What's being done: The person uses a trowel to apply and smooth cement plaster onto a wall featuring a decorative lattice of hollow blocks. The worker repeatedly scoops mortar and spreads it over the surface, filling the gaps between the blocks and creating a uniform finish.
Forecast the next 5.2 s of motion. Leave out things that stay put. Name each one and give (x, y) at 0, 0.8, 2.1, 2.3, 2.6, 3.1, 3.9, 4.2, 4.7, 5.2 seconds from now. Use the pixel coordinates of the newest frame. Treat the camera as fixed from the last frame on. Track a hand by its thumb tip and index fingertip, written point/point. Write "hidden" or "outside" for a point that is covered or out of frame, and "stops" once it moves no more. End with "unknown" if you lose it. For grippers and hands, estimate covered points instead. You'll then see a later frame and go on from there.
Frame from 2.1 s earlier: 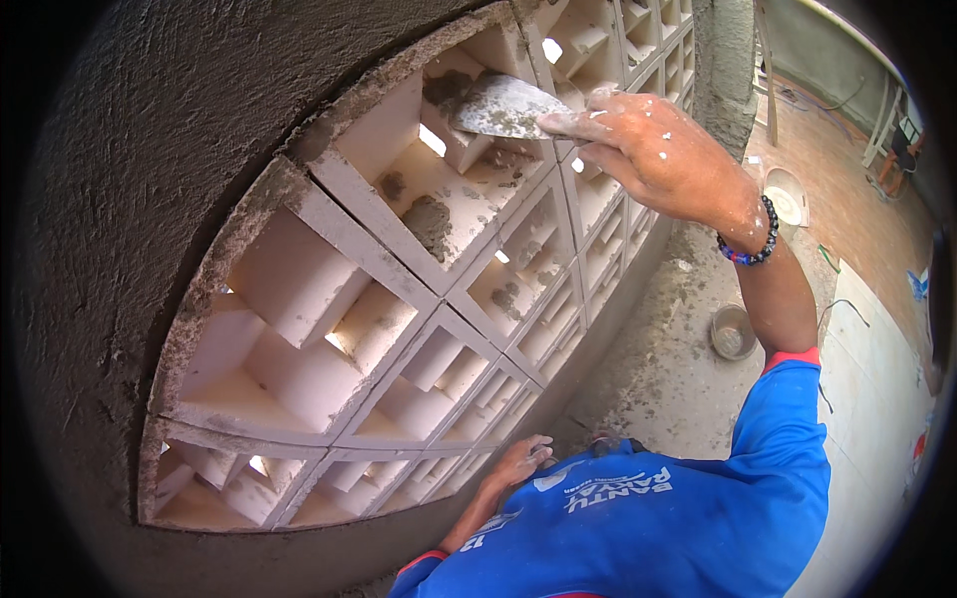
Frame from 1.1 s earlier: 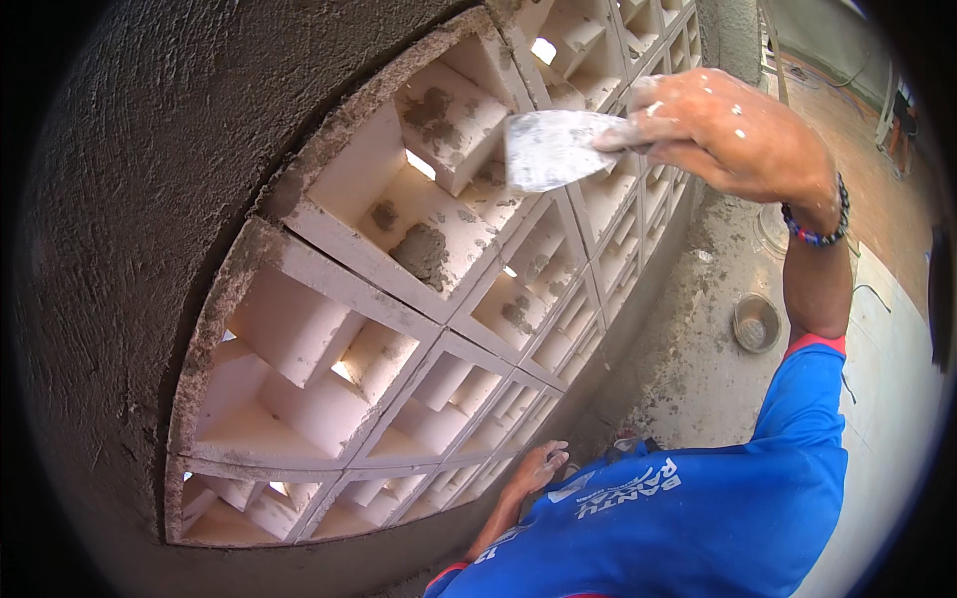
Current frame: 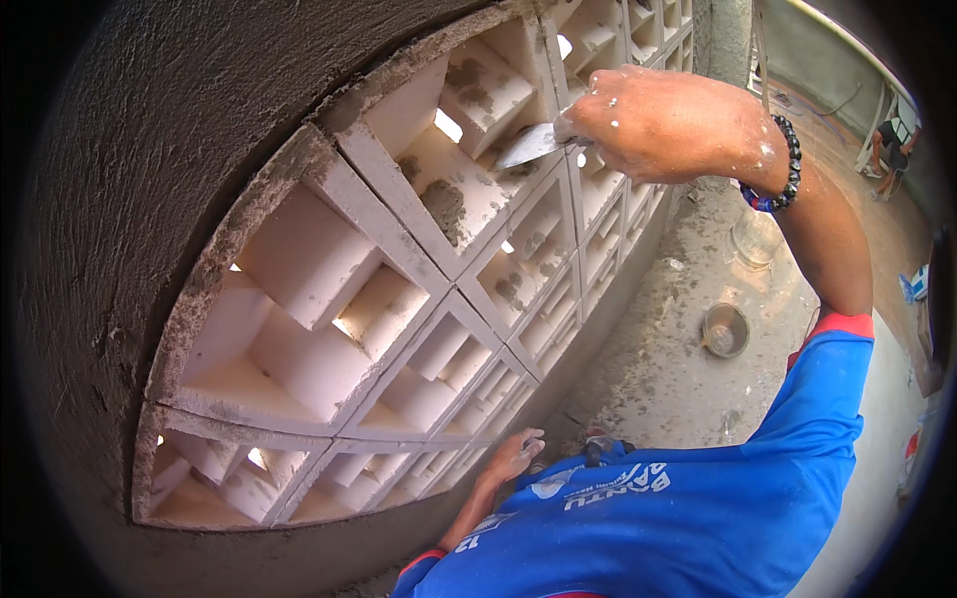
metal putty knife with dark handle: (538, 142) (555, 130) (531, 158) (533, 148) (497, 147) (495, 138) hidden hidden (493, 154) (567, 145)
left hand: (542, 446)/(541, 434) (540, 450)/(538, 440) (546, 446)/(544, 436) (548, 445)/(546, 435) (549, 441)/(547, 430) (552, 442)/(549, 431) (561, 436)/(558, 425) stops
right hand: (622, 144)/(592, 126) (651, 121)/(633, 107) (606, 173)/(598, 164) (602, 148)/(592, 139) (561, 140)/(561, 135) (565, 96)/(559, 88) (543, 153)/(531, 150) (533, 144)/(522, 145) (553, 122)/(538, 120) (660, 154)/(634, 137)

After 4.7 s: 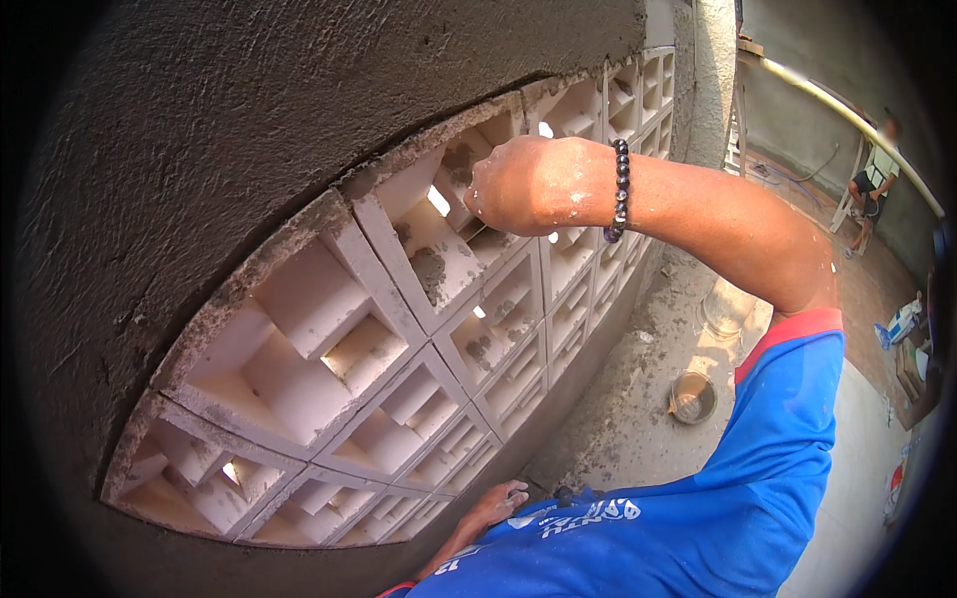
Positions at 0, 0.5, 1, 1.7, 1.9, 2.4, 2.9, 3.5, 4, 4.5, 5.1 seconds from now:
metal putty knife with dark handle: (473, 229) (535, 225) (529, 271) (627, 229) (664, 298) (589, 390) (573, 455) (557, 514) (586, 449) (553, 239) (486, 219)
left hand: (526, 496)/(525, 487) (523, 495)/(522, 486) (524, 488)/(522, 479) (519, 489)/(516, 478) (529, 465)/(525, 456) (559, 392)/(562, 390) (545, 455)/(547, 463) (528, 516)/(531, 524) (495, 518)/(494, 519) (495, 522)/(494, 517) (497, 511)/(494, 505)
right hand: (525, 204)/(513, 201) (613, 234)/(592, 219) (600, 306)/(553, 264) (643, 285)/(635, 254) (656, 324)/(650, 317) (605, 418)/(600, 420) (598, 471)/(590, 473) (580, 526)/(574, 522) (613, 488)/(604, 462) (634, 265)/(613, 232) (544, 208)/(535, 195)

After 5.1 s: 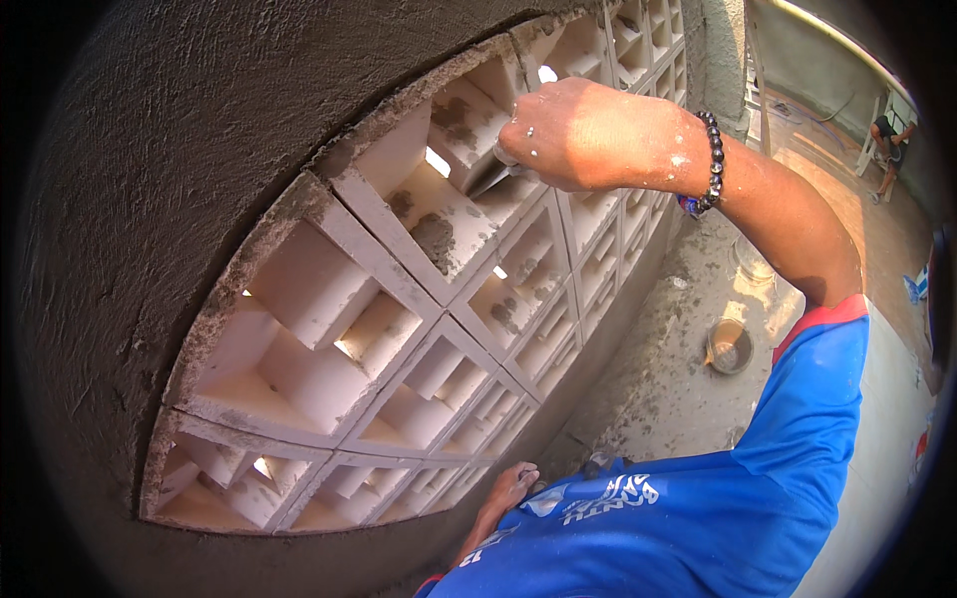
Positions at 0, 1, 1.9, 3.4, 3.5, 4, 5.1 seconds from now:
metal putty knife with dark handle: (490, 176) (551, 237) (532, 232) (502, 224) (505, 222) (465, 217) (501, 212)
left hand: (536, 474)/(533, 468) (537, 466)/(530, 460) (540, 460)/(535, 454) (520, 480)/(513, 478) (519, 481)/(513, 479) (522, 478)/(515, 475) (531, 465)/(524, 461)
right hand: (552, 157)/(541, 144) (619, 255)/(595, 232) (606, 241)/(571, 222) (563, 176)/(524, 191) (573, 174)/(535, 190) (537, 175)/(499, 193) (590, 266)/(546, 218)

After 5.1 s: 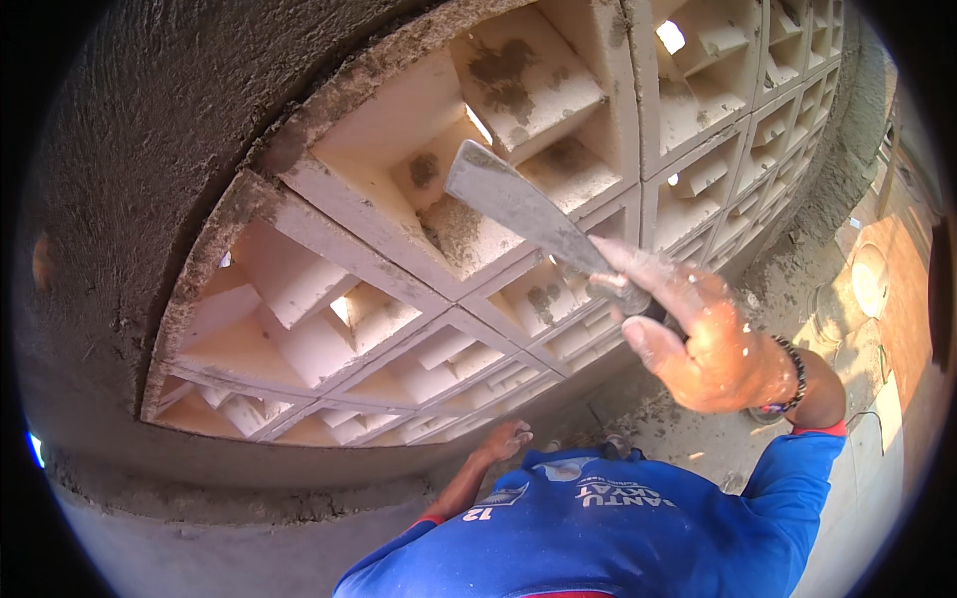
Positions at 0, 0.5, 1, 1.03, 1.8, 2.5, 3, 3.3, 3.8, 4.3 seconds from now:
metal putty knife with dark handle: (541, 221) (473, 272) (505, 251) (482, 254) (500, 233) (486, 203) (588, 308) (570, 289) (553, 268) (614, 293)
right hand: (633, 332)/(598, 252) (517, 360)/(507, 296) (532, 347)/(532, 279) (525, 349)/(521, 282) (566, 334)/(523, 267) (544, 305)/(512, 233) (652, 405)/(625, 350) (627, 387)/(601, 336) (600, 359)/(576, 301) (667, 393)/(656, 330)

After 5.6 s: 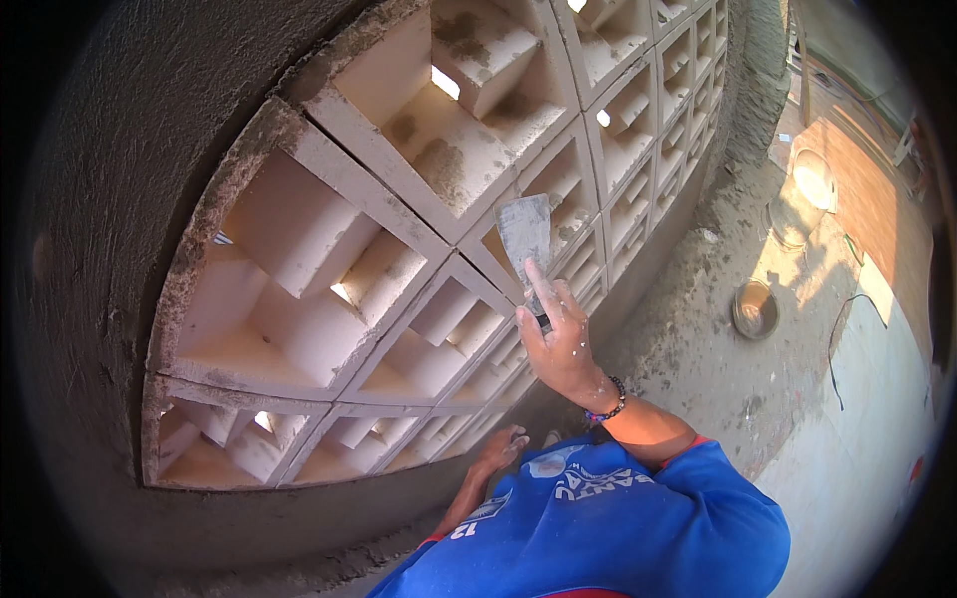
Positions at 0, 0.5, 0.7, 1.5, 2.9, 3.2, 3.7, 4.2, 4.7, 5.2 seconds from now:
metal putty knife with dark handle: (528, 247) (604, 227) (514, 300) (545, 283) (559, 279) (555, 271) (554, 279) (595, 278) (581, 267) (577, 263)
left hand: (528, 440)/(521, 432) (517, 454)/(512, 445) (516, 462)/(512, 453) (504, 476)/(501, 467) (504, 471)/(500, 461) (513, 464)/(509, 455) (523, 452)/(517, 444) (531, 453)/(525, 446) (542, 441)/(537, 432) (544, 433)/(537, 425)
right hand: (527, 313)/(533, 259) (567, 274)/(592, 229) (521, 349)/(522, 305) (538, 335)/(550, 291) (590, 318)/(570, 284) (591, 313)/(568, 280) (583, 319)/(566, 282) (614, 320)/(609, 285) (627, 290)/(598, 264) (623, 294)/(598, 260)

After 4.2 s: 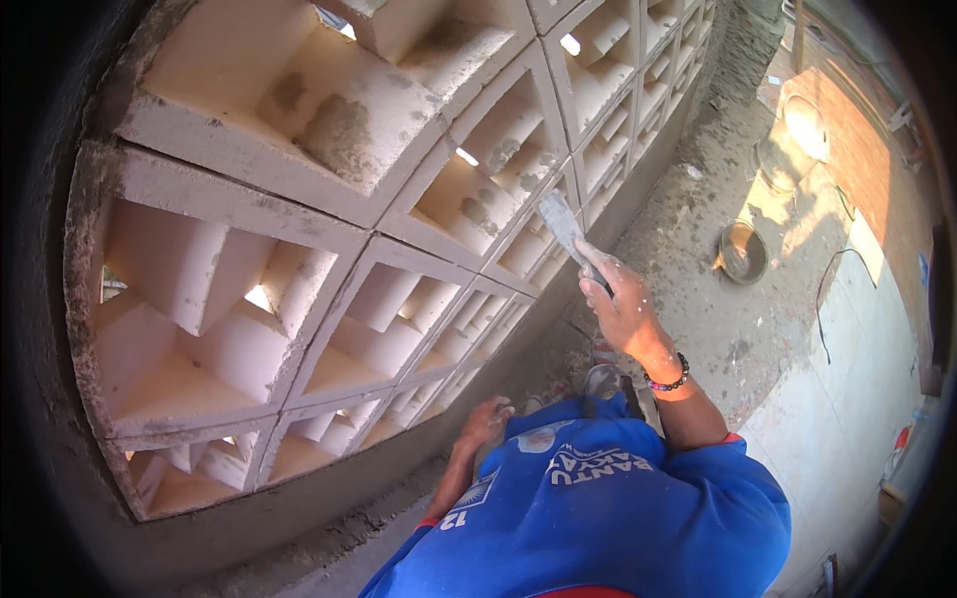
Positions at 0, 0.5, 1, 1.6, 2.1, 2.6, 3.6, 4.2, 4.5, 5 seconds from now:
metal putty knife with dark handle: (568, 232) (551, 222) (545, 217) (546, 218) (542, 215) (549, 212) (588, 215) (559, 181) stops
left hand: (511, 411)/(505, 401) (521, 397)/(516, 387) (522, 389)/(516, 379) stops
right hand: (591, 281)/(585, 240) (607, 248)/(571, 219) (602, 254)/(571, 215) (578, 261)/(562, 228) (587, 252)/(566, 220) (598, 247)/(574, 215) (611, 272)/(603, 239) (610, 217)/(599, 203) (612, 219)/(606, 207) (611, 176)/(616, 164)

